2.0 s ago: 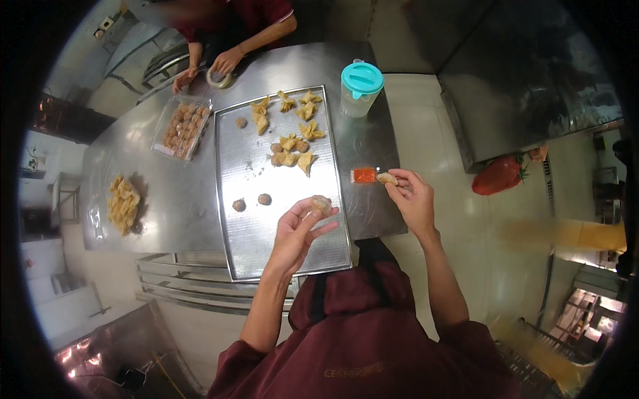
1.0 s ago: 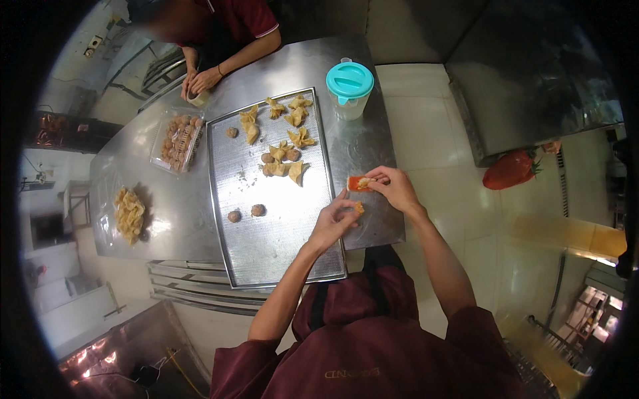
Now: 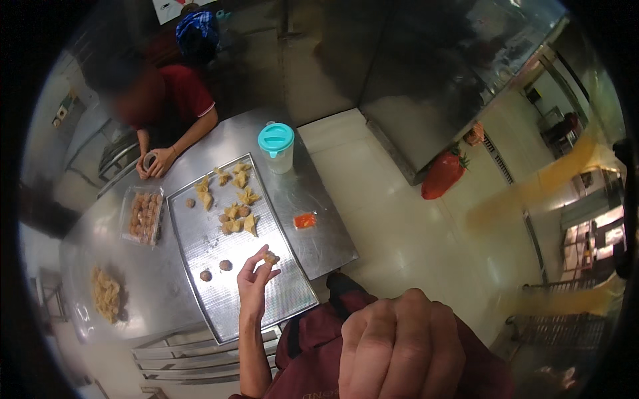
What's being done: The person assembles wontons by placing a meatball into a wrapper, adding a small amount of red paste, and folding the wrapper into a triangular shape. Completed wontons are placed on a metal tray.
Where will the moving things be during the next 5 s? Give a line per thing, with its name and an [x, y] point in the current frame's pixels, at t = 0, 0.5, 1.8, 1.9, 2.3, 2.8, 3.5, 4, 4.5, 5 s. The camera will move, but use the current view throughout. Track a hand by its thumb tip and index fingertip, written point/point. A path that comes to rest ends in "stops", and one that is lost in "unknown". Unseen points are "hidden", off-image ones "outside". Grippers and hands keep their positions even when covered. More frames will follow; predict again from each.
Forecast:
torn piece of fried meatball: [324, 246] [346, 318] [266, 278] [266, 274] [253, 281] [261, 277] [340, 224] [354, 206] [367, 179] [384, 163]
half of a fried meatball: [271, 258] [262, 267] [258, 286] [262, 287] hidden hidden hidden hidden hidden [263, 289]
left hand: [269, 261]/[269, 252] [261, 271]/[261, 261] [268, 279]/[267, 283] [273, 283]/[270, 285] [275, 288]/[272, 286] [241, 294]/[227, 284] [338, 236]/[326, 221] [349, 218]/[324, 208] [351, 221]/[329, 213] [335, 260]/[326, 254]
right hand: outside [355, 334]/[350, 307] [269, 281]/[265, 269] [268, 280]/[266, 271] [254, 284]/[249, 275] [266, 282]/[258, 264] [344, 234]/[334, 217] [362, 205]/[348, 199] [374, 177]/[361, 173] [389, 164]/[379, 158]

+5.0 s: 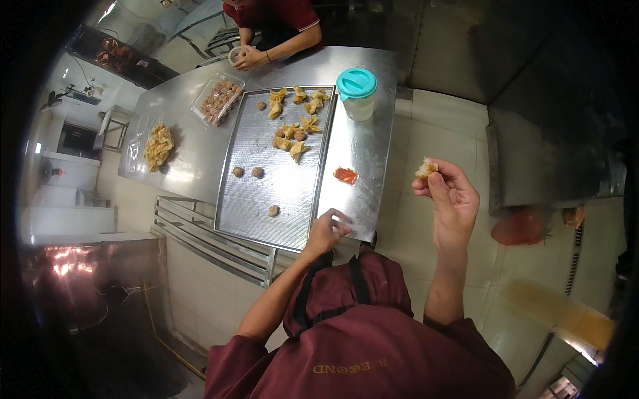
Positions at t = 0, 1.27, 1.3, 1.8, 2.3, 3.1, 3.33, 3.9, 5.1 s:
torn piece of fried meatball: [426, 170] [378, 222] [378, 227] [433, 157] [559, 100] [372, 162] [358, 175] [353, 181] hidden
left hand: [347, 229]/[344, 219] [342, 249]/[346, 239] [342, 247]/[346, 237] [324, 244]/[335, 233] [273, 232]/[279, 222] [288, 231]/[295, 219] [319, 216]/[325, 190] [335, 209]/[335, 181] [278, 217]/[270, 197]
right hand: [430, 174]/[426, 160] [386, 233]/[401, 182] [382, 234]/[396, 185] [471, 159]/[458, 132] [571, 138]/[565, 88] [368, 168]/[370, 162] [361, 175]/[364, 170] [356, 179]/[357, 176] [348, 186]/[361, 164]

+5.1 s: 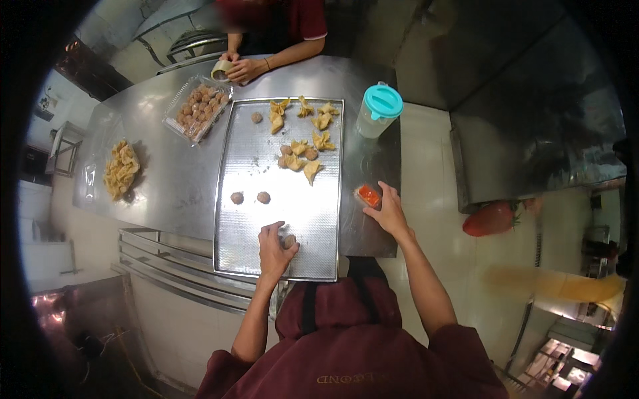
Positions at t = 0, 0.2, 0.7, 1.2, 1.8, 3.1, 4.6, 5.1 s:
half of a fried meatball: [289, 240] [289, 240] [304, 234] [322, 235] [324, 239] [360, 221] [336, 217] [354, 226]
left hand: [295, 246]/[282, 225] [296, 252]/[288, 233] [306, 242]/[303, 224] [318, 246]/[311, 219] [320, 245]/[312, 223] [361, 224]/[359, 216] [332, 227]/[325, 202] [345, 233]/[340, 206]
right hand: [368, 205]/[380, 182] [368, 208]/[370, 187] [348, 225]/[352, 207] [329, 245]/[326, 224] [331, 247]/[334, 234] [364, 206]/[364, 204] [350, 225]/[354, 205] [360, 234]/[358, 216]

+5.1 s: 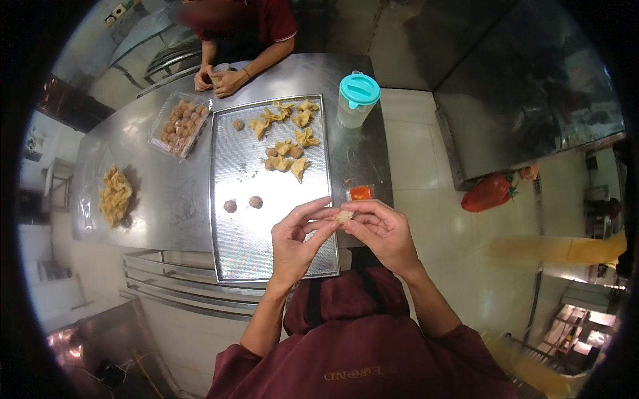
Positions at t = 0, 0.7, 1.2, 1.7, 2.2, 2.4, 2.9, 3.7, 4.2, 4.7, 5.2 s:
half of a fried meatball: [343, 216] [371, 196] [366, 194] [361, 193] [355, 193] [361, 189] [354, 205] [327, 231] [328, 239] [329, 248] hidden
left hand: [336, 225]/[327, 199] [353, 217]/[346, 199] [358, 222]/[352, 204] [359, 220]/[350, 204] [358, 221]/[351, 205] [350, 221]/[342, 204] [344, 220]/[331, 200] [320, 246]/[302, 218] [317, 254]/[299, 224] [321, 261]/[299, 235] [250, 230]/[232, 214]
right hand: [351, 224]/[346, 206] [373, 200]/[374, 193] [358, 195]/[358, 192] [362, 193]/[363, 190] [358, 193]/[358, 190] [365, 191]/[362, 184] [360, 210]/[356, 196] [339, 240]/[336, 225] [338, 251]/[335, 226] [337, 261]/[335, 236] outside

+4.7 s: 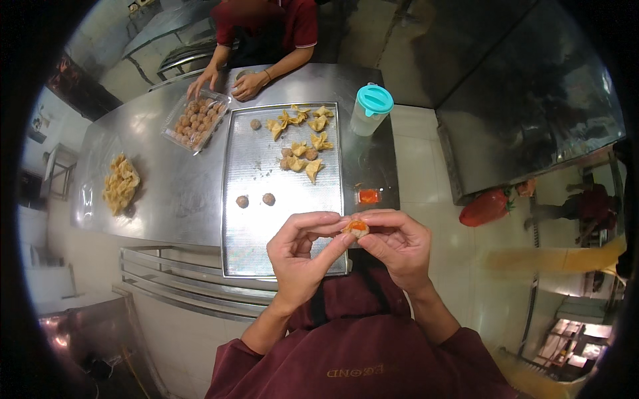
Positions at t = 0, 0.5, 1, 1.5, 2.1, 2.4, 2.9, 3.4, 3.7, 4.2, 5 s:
round brown fried meatball: [269, 199] [269, 199] hidden hidden hidden hidden [355, 241] [321, 250] [319, 252] [310, 250] [354, 262]
left hand: [348, 242]/[331, 215] [276, 215]/[260, 196] [269, 198]/[260, 181] [269, 200]/[268, 198] [308, 162]/[312, 162] [339, 194]/[340, 188] [381, 258]/[381, 249] [336, 264]/[337, 260] [315, 259]/[320, 252] [309, 260]/[308, 250] [363, 274]/[360, 265]
right hand: [364, 241]/[363, 218] [486, 398]/[489, 379] [350, 276]/[349, 254] [342, 282]/[344, 262] [374, 301]/[378, 275] [402, 294]/[404, 275] [394, 277]/[404, 259] [338, 280]/[346, 262] [320, 272]/[329, 254] [318, 273]/[322, 255] [376, 282]/[377, 268]

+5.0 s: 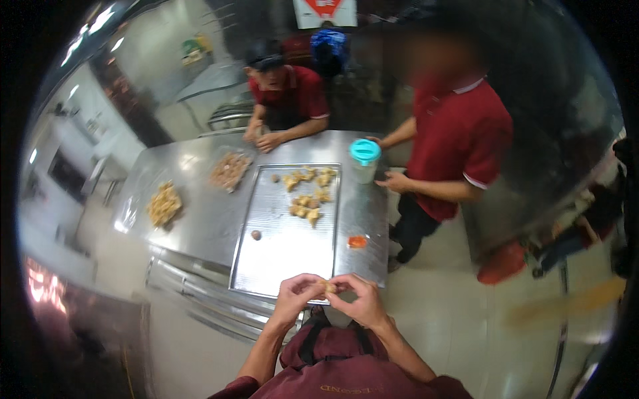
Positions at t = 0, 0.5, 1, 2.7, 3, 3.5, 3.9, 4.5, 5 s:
round brown fried meatball: [329, 288] [316, 281] [290, 256] [317, 236] [324, 238] [365, 239] [360, 241] stops
left hand: [321, 286]/[323, 282] [313, 285]/[312, 276] [290, 258]/[293, 253] [311, 240]/[315, 230] [310, 240]/[318, 232] [345, 255]/[347, 248] [351, 259]/[355, 251] [350, 261]/[352, 254] [347, 260]/[350, 253]
right hand: [330, 295]/[332, 283] [319, 286]/[321, 275] [293, 264]/[297, 254] [326, 243]/[327, 230] [338, 241]/[337, 233] [366, 241]/[367, 236] [361, 242]/[363, 239] stops

